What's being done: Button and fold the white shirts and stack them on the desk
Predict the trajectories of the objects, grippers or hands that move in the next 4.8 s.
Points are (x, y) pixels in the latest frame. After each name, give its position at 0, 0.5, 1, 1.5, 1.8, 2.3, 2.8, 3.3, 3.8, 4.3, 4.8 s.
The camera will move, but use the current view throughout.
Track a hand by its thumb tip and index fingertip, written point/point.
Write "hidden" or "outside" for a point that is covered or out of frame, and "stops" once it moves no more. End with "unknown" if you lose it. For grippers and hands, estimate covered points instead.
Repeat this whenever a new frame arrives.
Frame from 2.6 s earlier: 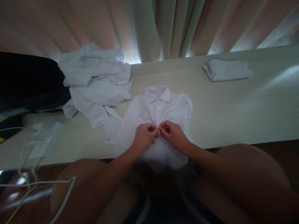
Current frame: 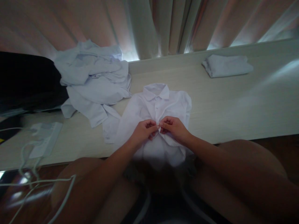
white long-sleeved collared shirt: (156, 123) (157, 123) (155, 125) (156, 126) (155, 131) (155, 132) (157, 128) (157, 125) (157, 125) (154, 124) (154, 125)
left hand: (160, 127)/(157, 129) (159, 127)/(157, 126) (151, 143)/(146, 143) (151, 141)/(148, 143) (146, 130)/(142, 132) (153, 129)/(154, 133) (159, 131)/(156, 135) (161, 133)/(158, 138) (161, 133)/(157, 138) (160, 132)/(158, 139) (157, 132)/(157, 143)
right hand: (159, 124)/(161, 126) (161, 121)/(161, 123) (167, 146)/(180, 144) (172, 136)/(175, 138) (167, 127)/(174, 133) (158, 130)/(161, 135) (162, 130)/(162, 136) (161, 131)/(164, 136) (163, 131)/(162, 135) (161, 136)/(161, 133) (161, 134)/(158, 134)

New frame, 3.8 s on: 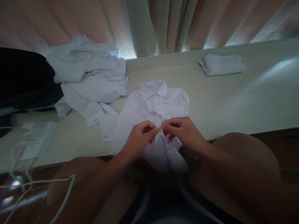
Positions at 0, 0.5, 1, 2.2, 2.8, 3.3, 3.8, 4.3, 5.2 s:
left hand: (160, 129)/(156, 134) (159, 129)/(157, 135) (156, 128)/(156, 139) (161, 136)/(162, 138) (161, 136)/(161, 142) (161, 137)/(164, 142) (163, 138)/(165, 143) (161, 132)/(160, 137) (160, 129)/(158, 131)
right hand: (162, 127)/(161, 131) (160, 132)/(160, 129) (160, 131)/(158, 130) (161, 132)/(160, 130) (162, 132)/(159, 130) (163, 134)/(159, 133) (163, 136)/(162, 135) (163, 136)/(165, 130) (166, 136)/(174, 138)

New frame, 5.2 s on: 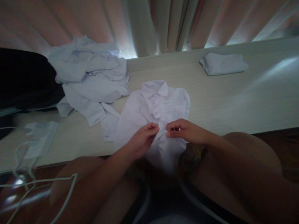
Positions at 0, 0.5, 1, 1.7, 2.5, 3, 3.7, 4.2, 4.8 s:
left hand: (161, 129)/(159, 130) (169, 147)/(165, 143) (161, 125)/(162, 126) (160, 126)/(161, 123) (151, 118)/(155, 122) (158, 123)/(156, 129) (162, 127)/(159, 132) (157, 124)/(156, 129) (159, 126)/(158, 131)
right hand: (167, 135)/(175, 137) (171, 118)/(177, 123) (177, 97)/(177, 100) (170, 109)/(178, 112) (164, 122)/(162, 123) (163, 126)/(161, 125) (161, 124)/(165, 129) (171, 119)/(172, 121) (168, 124)/(168, 129)

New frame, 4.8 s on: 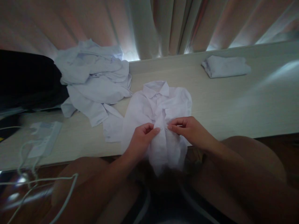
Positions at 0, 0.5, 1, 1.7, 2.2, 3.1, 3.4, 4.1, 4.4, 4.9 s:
left hand: (160, 129)/(159, 133) (160, 130)/(155, 136) (163, 131)/(158, 137) (163, 130)/(162, 135) (164, 132)/(164, 135) (161, 131)/(162, 140) (161, 132)/(162, 141) (160, 134)/(161, 141) (163, 136)/(165, 142) (165, 138)/(166, 143)
right hand: (169, 126)/(169, 131) (168, 126)/(167, 129) (167, 130)/(165, 131) (167, 132)/(163, 131) (164, 135)/(163, 133) (163, 135)/(162, 133) (161, 136)/(161, 135) (164, 134)/(165, 132) (164, 136)/(166, 133) (166, 137)/(167, 133)

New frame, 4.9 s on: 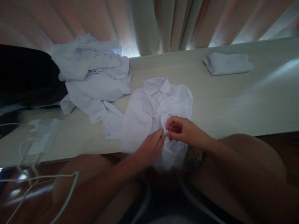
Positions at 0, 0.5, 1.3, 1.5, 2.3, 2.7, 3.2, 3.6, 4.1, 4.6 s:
left hand: (166, 136)/(167, 141) (167, 137)/(168, 143) (168, 134)/(170, 140) (169, 135)/(168, 143) (168, 133)/(166, 140) (166, 132)/(163, 133) (164, 129)/(163, 132) (163, 128)/(161, 133) (162, 128)/(162, 134) (166, 132)/(167, 134)
right hand: (167, 134)/(168, 131) (169, 134)/(169, 133) (170, 131)/(169, 129) (169, 133)/(170, 131) (169, 133)/(172, 130) (168, 130)/(172, 130) (167, 133)/(173, 136) (169, 134)/(175, 136) (169, 134)/(177, 136) (169, 135)/(174, 137)

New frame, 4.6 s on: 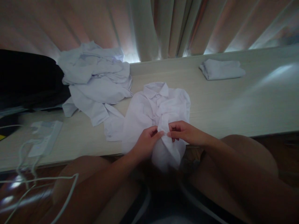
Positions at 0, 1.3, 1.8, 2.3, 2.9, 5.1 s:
white long-sleeved collared shirt: (157, 123) (163, 125) (163, 127) (163, 125) (164, 119) (165, 122)
left hand: (165, 132)/(166, 134) (107, 112)/(105, 111) (97, 112)/(90, 114) (112, 112)/(110, 110) (151, 110)/(146, 102) (127, 126)/(124, 119)

